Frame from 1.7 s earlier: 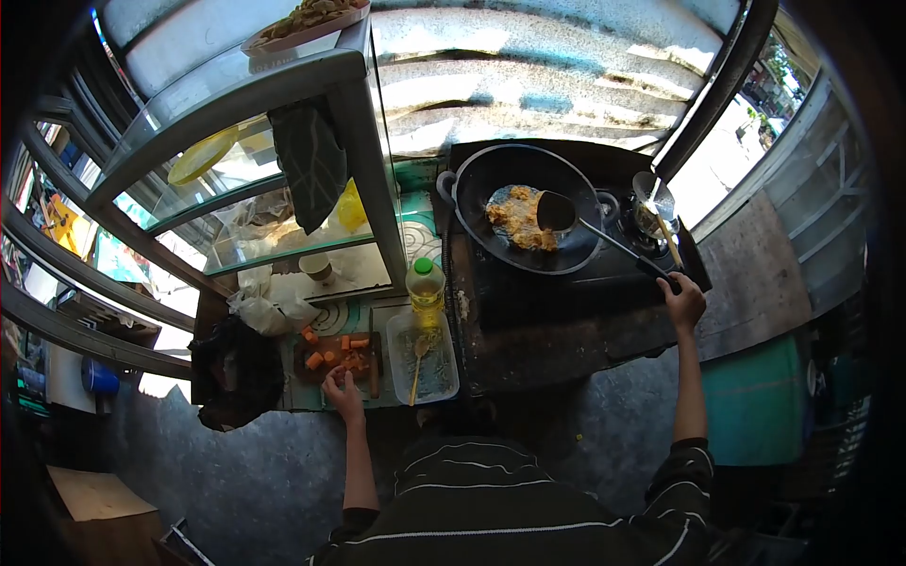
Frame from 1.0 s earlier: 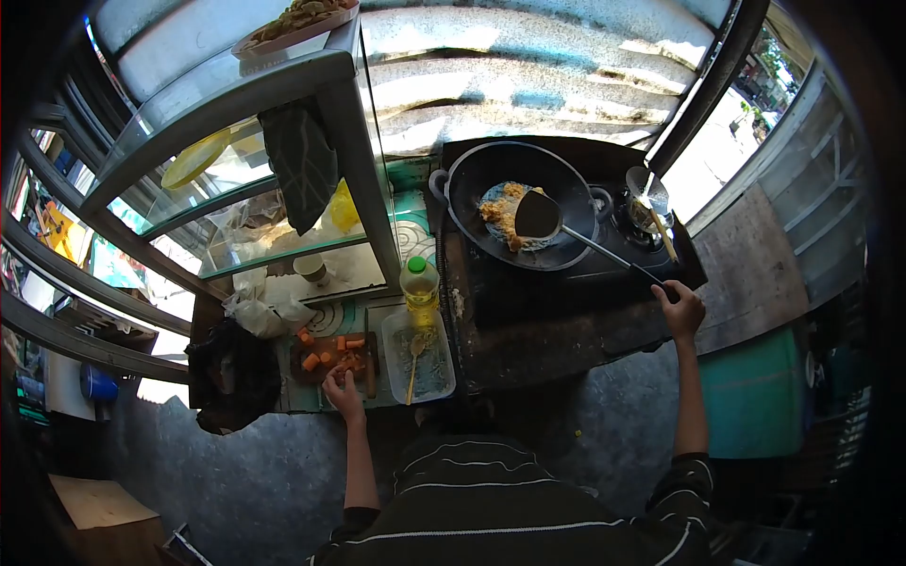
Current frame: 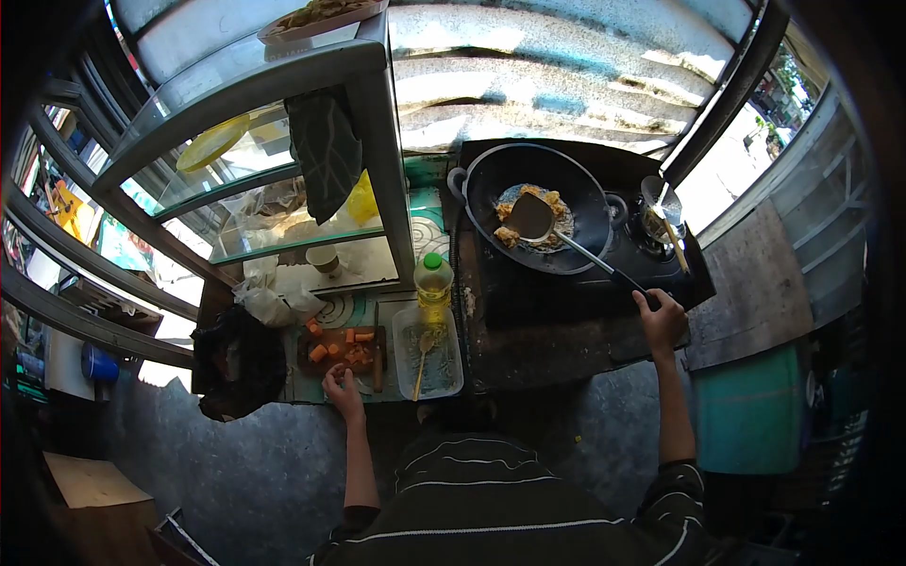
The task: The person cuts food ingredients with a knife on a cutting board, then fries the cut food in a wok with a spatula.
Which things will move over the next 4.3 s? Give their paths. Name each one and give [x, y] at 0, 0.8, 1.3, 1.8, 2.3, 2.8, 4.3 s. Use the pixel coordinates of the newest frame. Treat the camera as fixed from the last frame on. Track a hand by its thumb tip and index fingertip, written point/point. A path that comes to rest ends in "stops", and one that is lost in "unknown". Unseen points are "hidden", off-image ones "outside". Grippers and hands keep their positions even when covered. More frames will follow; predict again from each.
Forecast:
long-handled metal spatula: [573, 245] [572, 245] [565, 253] [575, 234] [583, 236] [653, 207] [653, 214]
left hand: [347, 369]/[342, 366] [346, 367]/[342, 364] [346, 366]/[341, 363] [343, 367]/[338, 364] [347, 360]/[343, 356] [350, 357]/[344, 355] [318, 367]/[304, 361]
right hand: [640, 293]/[653, 293] [637, 298]/[652, 299] [630, 304]/[645, 305] [634, 282]/[645, 288] [630, 269]/[643, 277] [682, 256]/[676, 268] [699, 307]/[715, 308]

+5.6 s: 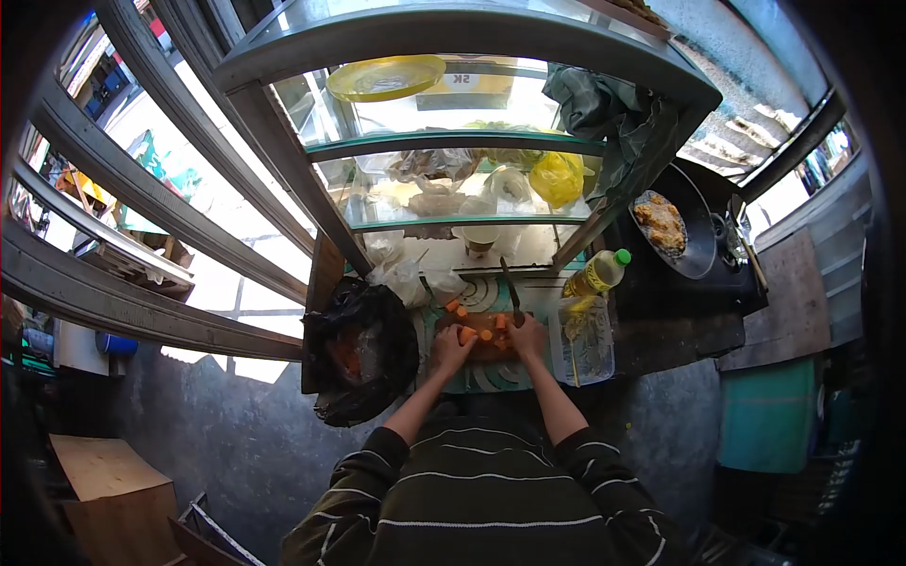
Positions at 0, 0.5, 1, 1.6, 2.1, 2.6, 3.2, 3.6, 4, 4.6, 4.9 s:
kitchen knife: [514, 299] [496, 307] [434, 314] [337, 378] [325, 375] [323, 371] [318, 359] [316, 354] [314, 353] [328, 347] [311, 374]
orange carrot piece: [467, 335] [469, 335] [412, 355] [354, 361] [338, 360] [339, 356] [337, 353] [335, 361] [335, 368] [316, 358] [320, 356]
left hand: [476, 337]/[461, 329] [465, 337]/[470, 339] [402, 355]/[420, 353] [337, 358]/[357, 357] [322, 353]/[343, 356] [323, 351]/[344, 353] [325, 355]/[340, 353] [321, 358]/[341, 354] [324, 365]/[344, 365] [306, 356]/[321, 352] [309, 352]/[328, 351]
right hand: [506, 319]/[517, 317] [484, 337]/[485, 340] [435, 352]/[438, 344] [362, 384]/[352, 346] [347, 380]/[339, 343] [346, 377]/[336, 341] [346, 368]/[332, 339] [344, 364]/[330, 344] [337, 366]/[329, 347] [343, 362]/[342, 344] [331, 377]/[323, 336]

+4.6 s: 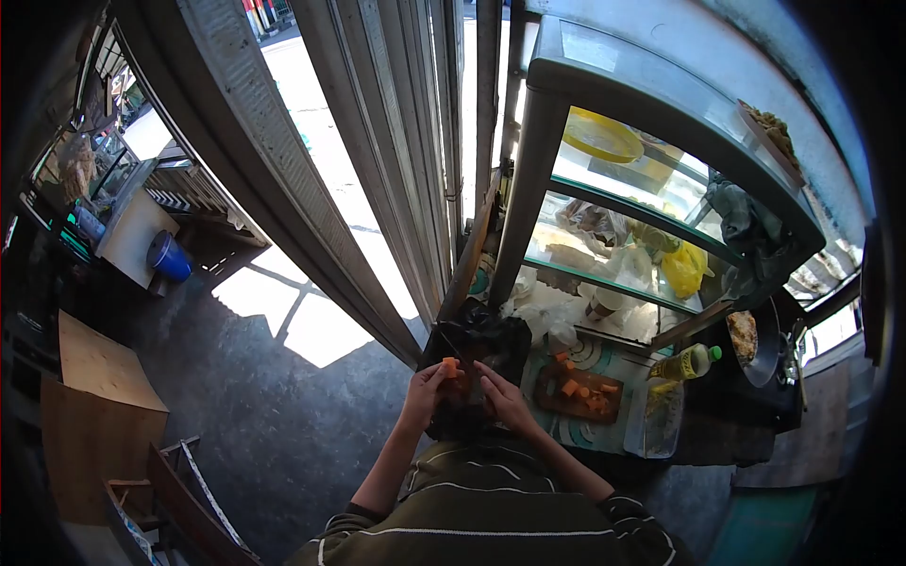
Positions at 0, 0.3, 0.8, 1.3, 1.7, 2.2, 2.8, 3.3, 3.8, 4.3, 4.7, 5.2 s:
kitchen knife: [464, 361] [450, 383] [452, 379] [454, 379] [453, 380] [453, 373] [460, 359] [446, 371] [441, 378] stops
orange carrot piece: [450, 368] [463, 367] [467, 367] [469, 367] [468, 368] [467, 372] [468, 376] [453, 365] [458, 366] [459, 369] stops
left hand: [443, 362]/[456, 363] [455, 360]/[470, 365] [456, 361]/[470, 370] [457, 362]/[472, 369] [456, 362]/[471, 373] [458, 377]/[470, 375] [462, 370]/[477, 372] [441, 366]/[457, 363] [445, 366]/[462, 365] [448, 367]/[466, 368] [450, 369]/[468, 370] unknown
right hand: [482, 380]/[478, 362] [474, 392]/[480, 350] [477, 390]/[478, 350] [479, 391]/[481, 352] [477, 393]/[478, 353] [482, 389]/[478, 357] [488, 377]/[478, 356] [476, 382]/[478, 349] [467, 390]/[468, 350] [467, 394]/[467, 353] unknown

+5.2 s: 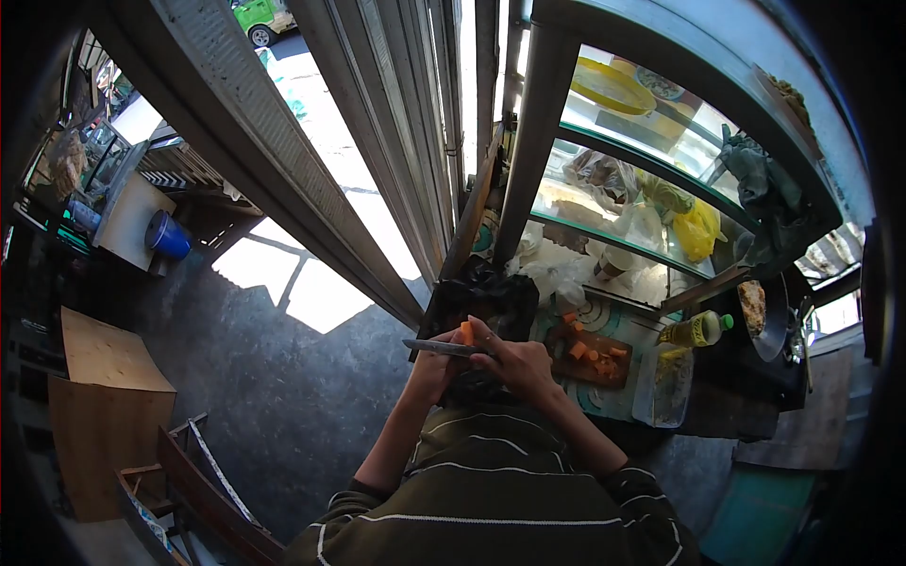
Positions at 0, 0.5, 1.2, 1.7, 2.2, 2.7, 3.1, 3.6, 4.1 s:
kitchen knife: [446, 348] [452, 350] [451, 335] [450, 331] [449, 332] [457, 319] [442, 350] stops
orange carrot piece: [469, 335] [472, 337] [470, 335] [466, 345] [465, 345] [447, 337] [460, 336] stops
right hand: [474, 361]/[475, 318] [481, 363]/[479, 321] [481, 353]/[476, 322] [484, 348]/[471, 323] [482, 351]/[469, 324] [486, 340]/[478, 314] [473, 361]/[472, 319] stops

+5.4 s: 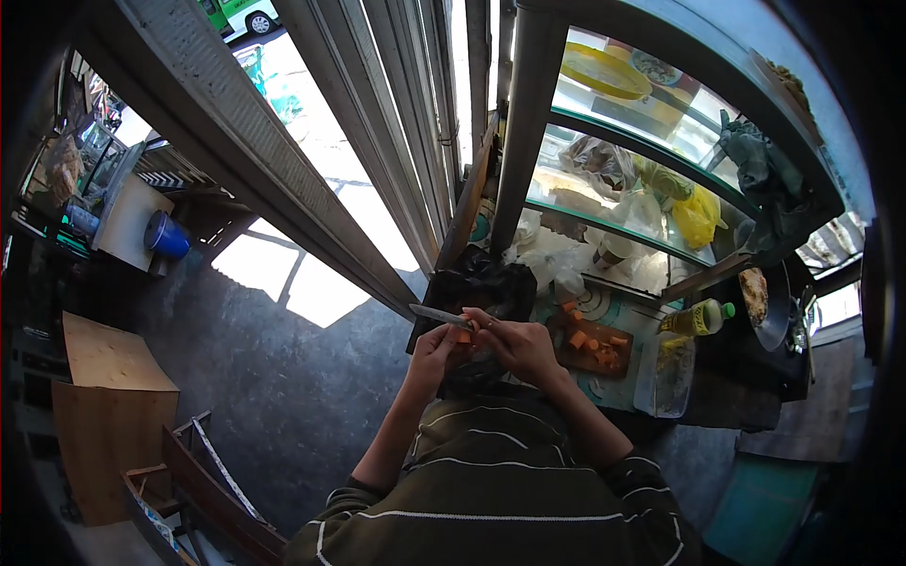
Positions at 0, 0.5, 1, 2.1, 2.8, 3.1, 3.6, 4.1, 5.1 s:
kitchen knife: [449, 318] [439, 324] [458, 313] [438, 329] [438, 343] [435, 339] [434, 330] [432, 322] [438, 344]
left hand: [456, 327]/[472, 330] [450, 331]/[462, 330] [435, 321]/[452, 316] [449, 329]/[464, 324] [445, 323]/[464, 318] [449, 330]/[465, 319] [450, 334]/[465, 326] [450, 333]/[465, 331] [448, 329]/[467, 322]
right hand: [482, 339]/[472, 307] [470, 341]/[461, 311] [480, 324]/[476, 299] [466, 348]/[466, 306] [469, 353]/[466, 311] [468, 352]/[463, 314] [468, 345]/[462, 313] [467, 338]/[461, 319] [471, 355]/[468, 314]

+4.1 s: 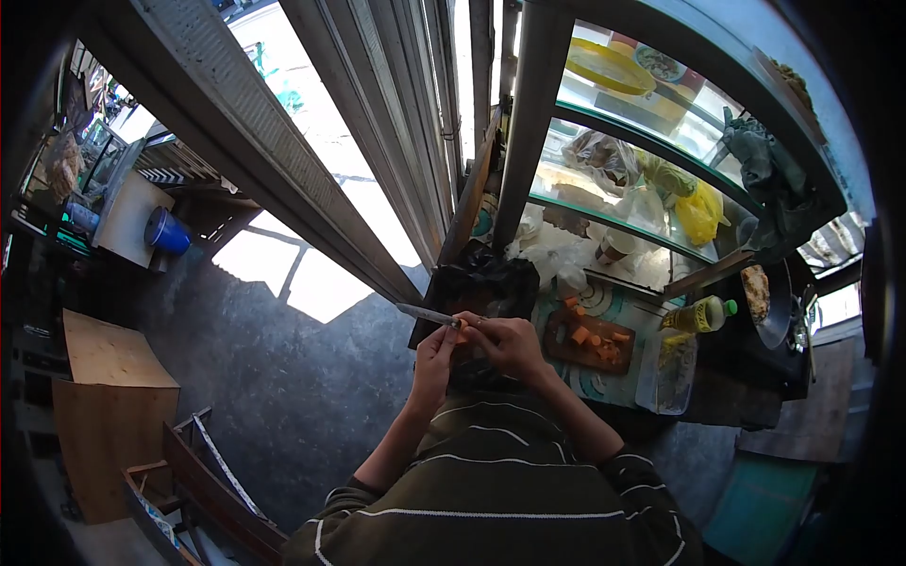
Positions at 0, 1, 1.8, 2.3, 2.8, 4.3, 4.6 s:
kitchen knife: [435, 317] [441, 339] [444, 348] [444, 351] [444, 351] [445, 333] [446, 326]
right hand: [470, 333]/[464, 314] [474, 350]/[472, 308] [478, 357]/[478, 309] [479, 359]/[478, 315] [477, 359]/[476, 316] [477, 348]/[473, 310] [482, 343]/[473, 313]

